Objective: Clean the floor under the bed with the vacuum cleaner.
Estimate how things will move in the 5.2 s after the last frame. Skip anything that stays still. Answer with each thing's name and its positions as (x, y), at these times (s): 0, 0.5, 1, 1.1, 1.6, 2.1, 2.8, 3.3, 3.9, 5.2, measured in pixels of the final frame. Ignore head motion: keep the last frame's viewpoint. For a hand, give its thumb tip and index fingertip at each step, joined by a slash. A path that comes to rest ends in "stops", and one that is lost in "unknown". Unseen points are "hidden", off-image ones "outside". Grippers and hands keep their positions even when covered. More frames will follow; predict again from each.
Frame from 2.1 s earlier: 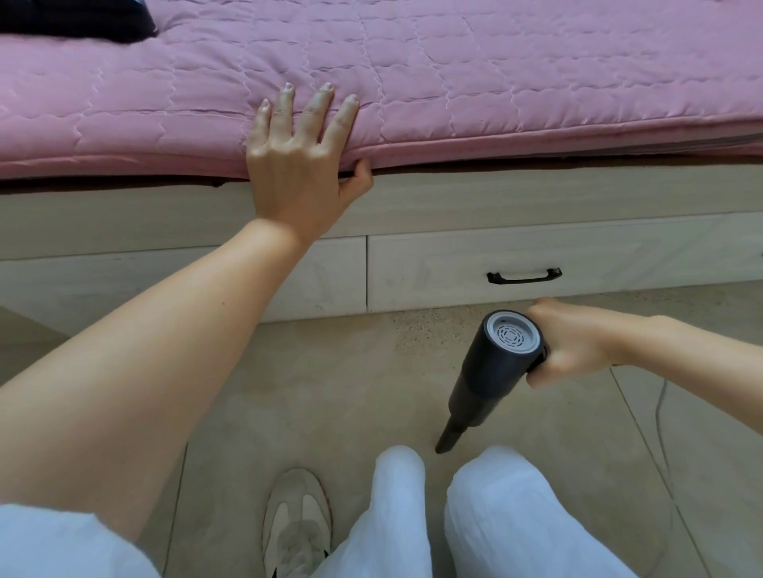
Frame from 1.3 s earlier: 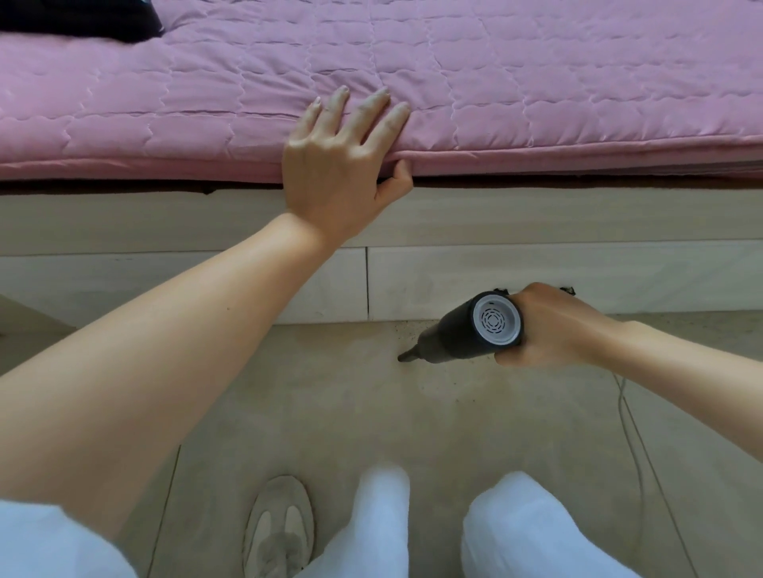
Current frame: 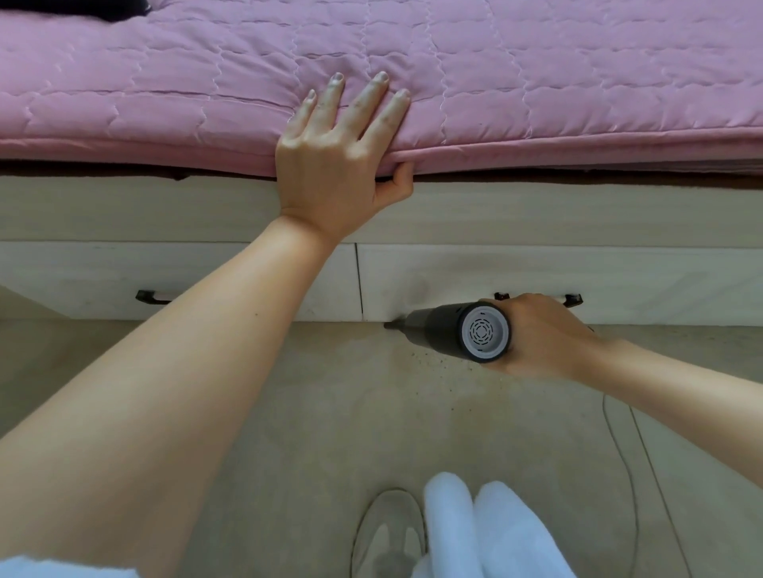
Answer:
black handheld vacuum cleaner: (457, 330) (482, 327) (501, 330) (501, 331) (508, 333) (512, 335) (511, 348) (515, 353) (518, 371) (574, 400)
left hand: (403, 140)/(390, 84) (403, 141)/(391, 85) (403, 142)/(394, 83) (404, 143)/(393, 84) (403, 140)/(394, 83) (403, 140)/(394, 84) (403, 140)/(394, 86) (404, 140)/(393, 84) (402, 141)/(394, 83) (483, 150)/(473, 85)
right hand: (476, 352)/(473, 324) (504, 352)/(499, 320) (527, 362)/(537, 338) (524, 360)/(524, 335) (537, 363)/(550, 345) (539, 365)/(552, 346) (545, 373)/(552, 358) (553, 376)/(562, 361) (562, 390)/(563, 377) (628, 408)/(616, 384)

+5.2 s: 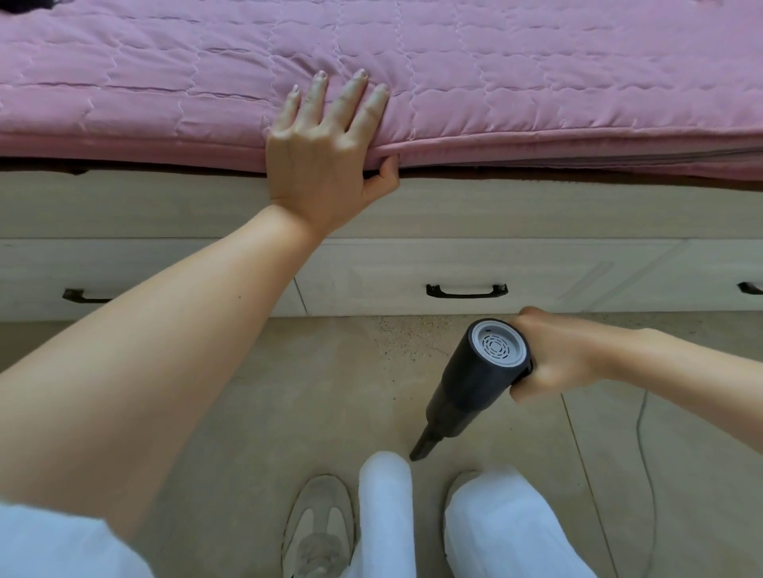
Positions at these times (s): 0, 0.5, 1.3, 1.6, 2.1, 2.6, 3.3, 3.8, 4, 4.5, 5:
black handheld vacuum cleaner: (475, 380) (465, 359) (464, 342) (454, 329) (443, 312) (431, 320) (446, 320) (463, 317) (459, 315) (449, 316) (457, 316)
right hand: (519, 385)/(510, 363) (510, 370)/(516, 349) (502, 360)/(497, 350) (489, 349)/(499, 334) (468, 338)/(476, 321) (452, 342)/(446, 314) (467, 343)/(461, 312) (490, 343)/(498, 330) (484, 343)/(493, 327) (476, 341)/(480, 325) (483, 341)/(491, 327)

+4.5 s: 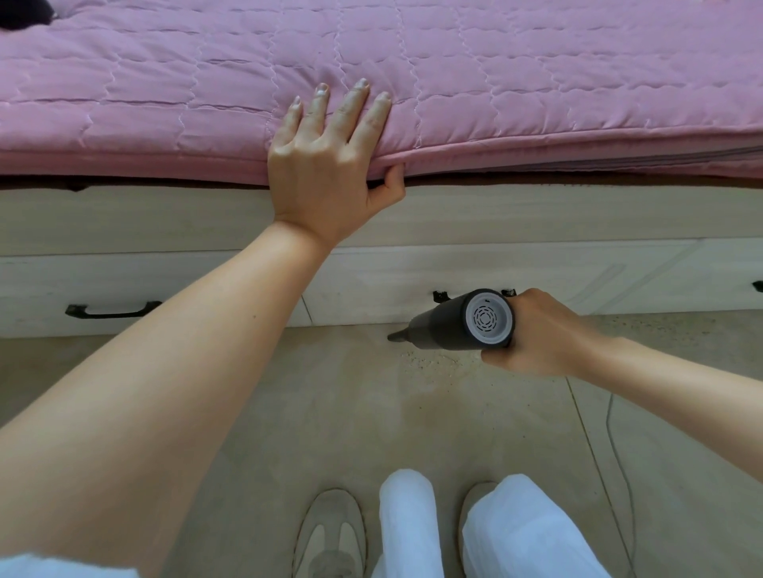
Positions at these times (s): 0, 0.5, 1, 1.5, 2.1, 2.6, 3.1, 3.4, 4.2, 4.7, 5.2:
black handheld vacuum cleaner: (459, 324) (468, 325) (480, 336) (487, 343) (495, 357) (507, 367) (527, 389) (537, 381) (521, 351) (503, 337) (481, 337)
left hand: (385, 149)/(370, 90) (385, 150)/(370, 89) (384, 148)/(369, 89) (385, 149)/(370, 88) (388, 148)/(372, 86) (409, 147)/(395, 86) (459, 153)/(449, 95) (460, 149)/(447, 90) (450, 149)/(439, 94) stops
right hand: (487, 350)/(492, 333) (495, 350)/(503, 335) (510, 363)/(514, 349) (519, 370)/(498, 347) (536, 376)/(544, 358) (551, 384)/(557, 363) (579, 403)/(581, 376) (589, 399)/(584, 374) (562, 373)/(576, 354) (533, 363)/(531, 340) (501, 360)/(502, 333)

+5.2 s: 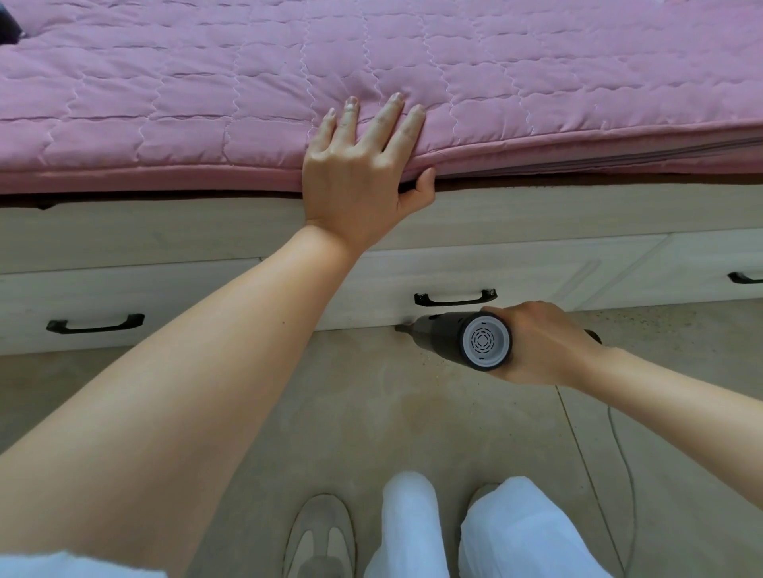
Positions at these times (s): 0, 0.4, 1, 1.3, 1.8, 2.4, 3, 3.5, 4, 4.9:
black handheld vacuum cleaner: (459, 337) (467, 332) (501, 332) (495, 329) (501, 337) (498, 340) (506, 340) (512, 339) (539, 351) (586, 369)
left hand: (417, 155)/(403, 103) (417, 155)/(403, 103) (417, 154)/(403, 102) (417, 156)/(402, 104) (416, 156)/(402, 103) (415, 155)/(401, 104) (417, 152)/(404, 100) (428, 151)/(412, 98) (486, 148)/(467, 98) (494, 150)/(484, 106)
right hand: (479, 360)/(479, 333) (485, 355)/(480, 323) (532, 359)/(539, 341) (526, 357)/(531, 336) (536, 364)/(546, 348) (531, 367)/(536, 352) (540, 365)/(545, 348) (556, 355)/(567, 337) (588, 363)/(597, 341) (637, 378)/(628, 359)

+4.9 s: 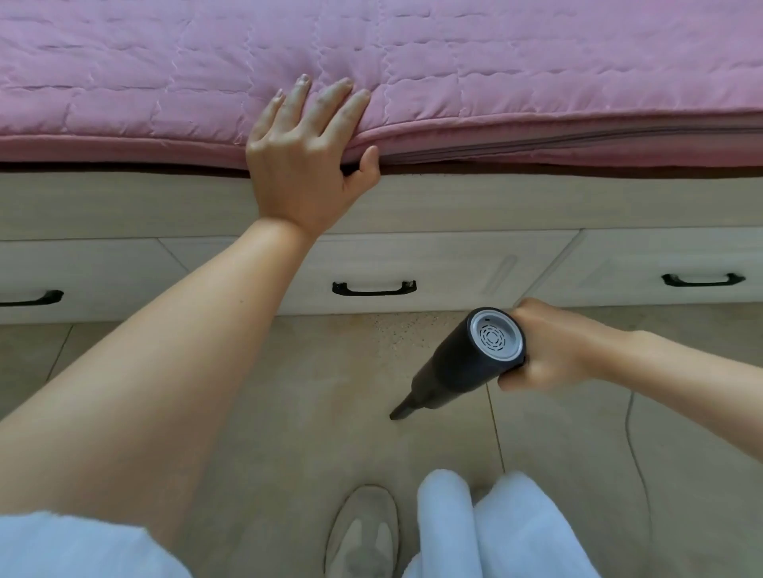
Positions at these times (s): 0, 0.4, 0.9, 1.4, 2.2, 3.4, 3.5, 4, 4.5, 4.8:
black handheld vacuum cleaner: (463, 362) (455, 328) (448, 325) (444, 326) (431, 331) (454, 330) (459, 331) (460, 327) (474, 336) (476, 336)
right hand: (508, 374)/(503, 354) (489, 352)/(503, 337) (479, 349)/(485, 335) (470, 352)/(473, 335) (449, 353)/(452, 328) (470, 352)/(471, 322) (476, 354)/(476, 325) (476, 348)/(476, 319) (505, 365)/(510, 345) (504, 365)/(512, 346)

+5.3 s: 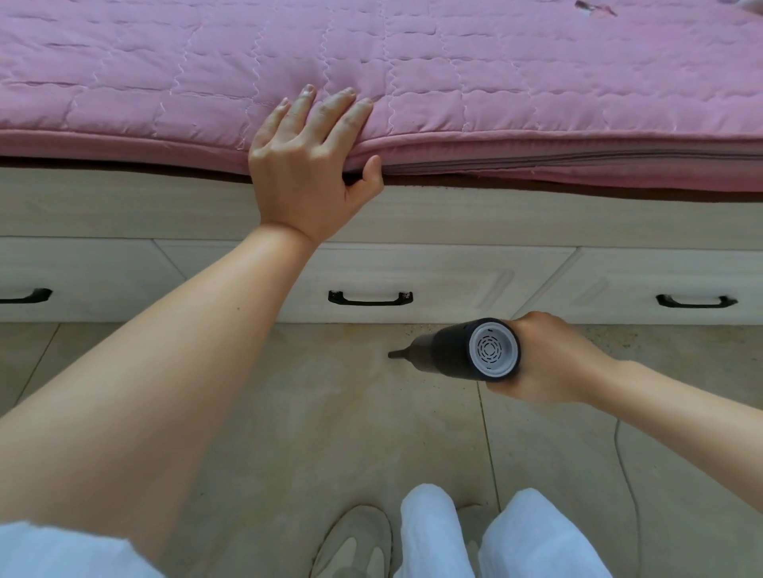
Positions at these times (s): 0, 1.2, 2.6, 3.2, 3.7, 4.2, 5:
black handheld vacuum cleaner: (463, 352) (507, 383) (521, 369) (508, 355) (505, 351) (497, 350) (482, 342)
left hand: (366, 144)/(356, 97) (450, 149)/(435, 94) (459, 153)/(443, 104) stops
right hand: (487, 380)/(478, 349) (551, 409)/(562, 391) (564, 397)/(570, 375) (538, 382)/(534, 357) (534, 380)/(537, 360) (521, 378)/(509, 345) (503, 372)/(493, 339)

